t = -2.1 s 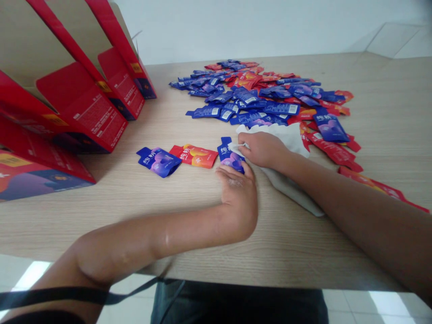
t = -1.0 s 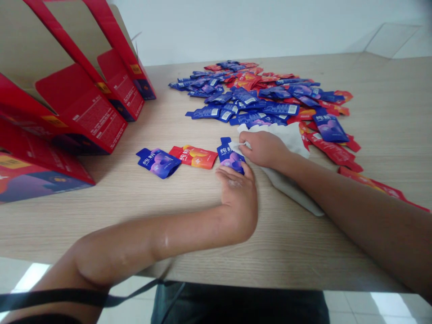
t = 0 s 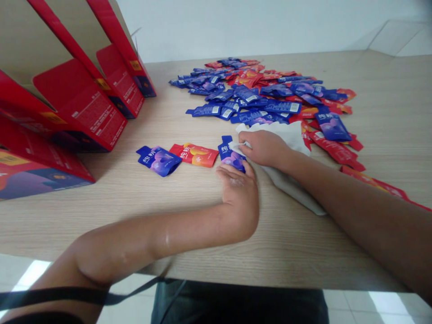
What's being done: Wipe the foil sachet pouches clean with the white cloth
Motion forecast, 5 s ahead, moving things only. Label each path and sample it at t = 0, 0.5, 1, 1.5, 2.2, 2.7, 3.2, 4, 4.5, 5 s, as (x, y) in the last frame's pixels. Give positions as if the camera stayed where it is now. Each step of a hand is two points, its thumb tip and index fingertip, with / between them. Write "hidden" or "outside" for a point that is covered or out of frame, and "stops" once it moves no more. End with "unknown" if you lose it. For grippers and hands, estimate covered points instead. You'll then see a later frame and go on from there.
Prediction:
right hand: (241, 146)/(242, 146) (234, 152)/(234, 151) (237, 148)/(237, 148) (235, 146)/(235, 144) (239, 147)/(240, 146) (238, 144)/(237, 142) (239, 146)/(241, 146) (235, 149)/(235, 149) (238, 144)/(237, 144) (235, 151)/(235, 151)

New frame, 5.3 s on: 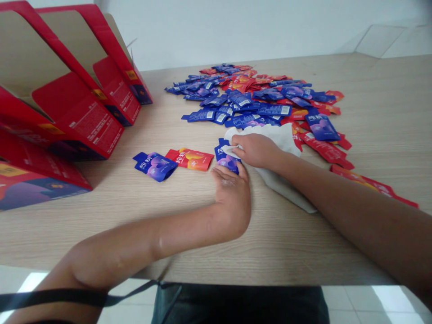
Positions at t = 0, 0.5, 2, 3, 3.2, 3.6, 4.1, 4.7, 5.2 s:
right hand: (234, 149)/(235, 149) (228, 158)/(229, 157) (235, 149)/(235, 148) (236, 149)/(236, 148) (232, 150)/(232, 148) (233, 152)/(233, 150) (232, 149)/(232, 148) (235, 149)/(236, 148) (229, 154)/(229, 153)

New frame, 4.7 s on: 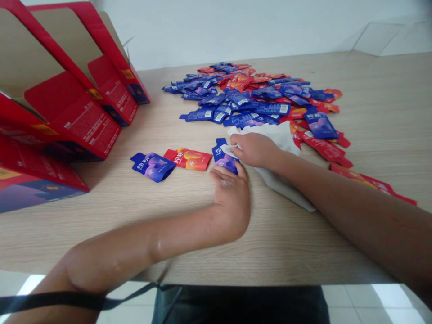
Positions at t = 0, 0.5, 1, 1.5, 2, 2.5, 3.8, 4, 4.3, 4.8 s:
right hand: (234, 149)/(235, 147) (227, 154)/(228, 152) (234, 149)/(235, 147) (228, 155)/(228, 154) (233, 148)/(234, 146) (230, 152)/(231, 151) (232, 146)/(233, 145) (229, 152)/(230, 151) (232, 151)/(232, 149) (228, 152)/(229, 151)

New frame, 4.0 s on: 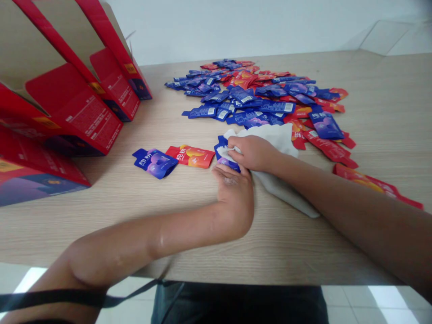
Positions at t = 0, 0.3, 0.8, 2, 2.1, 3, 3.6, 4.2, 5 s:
right hand: (232, 150)/(232, 149) (234, 149)/(234, 147) (231, 150)/(231, 149) (232, 151)/(232, 149) (233, 149)/(234, 148) (235, 147)/(237, 146) (230, 152)/(231, 151) (235, 142)/(235, 140) (237, 139)/(237, 138)

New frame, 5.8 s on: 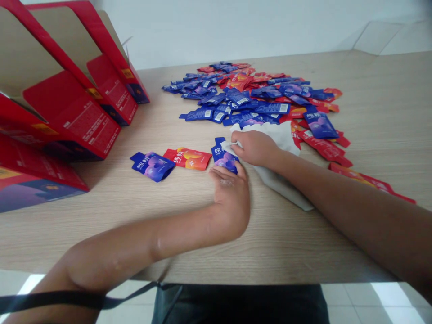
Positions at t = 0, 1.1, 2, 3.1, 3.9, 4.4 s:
right hand: (233, 144)/(234, 143) (232, 147)/(233, 145) (232, 146)/(231, 140) (225, 157)/(227, 154) (234, 145)/(235, 143) (228, 153)/(231, 152)

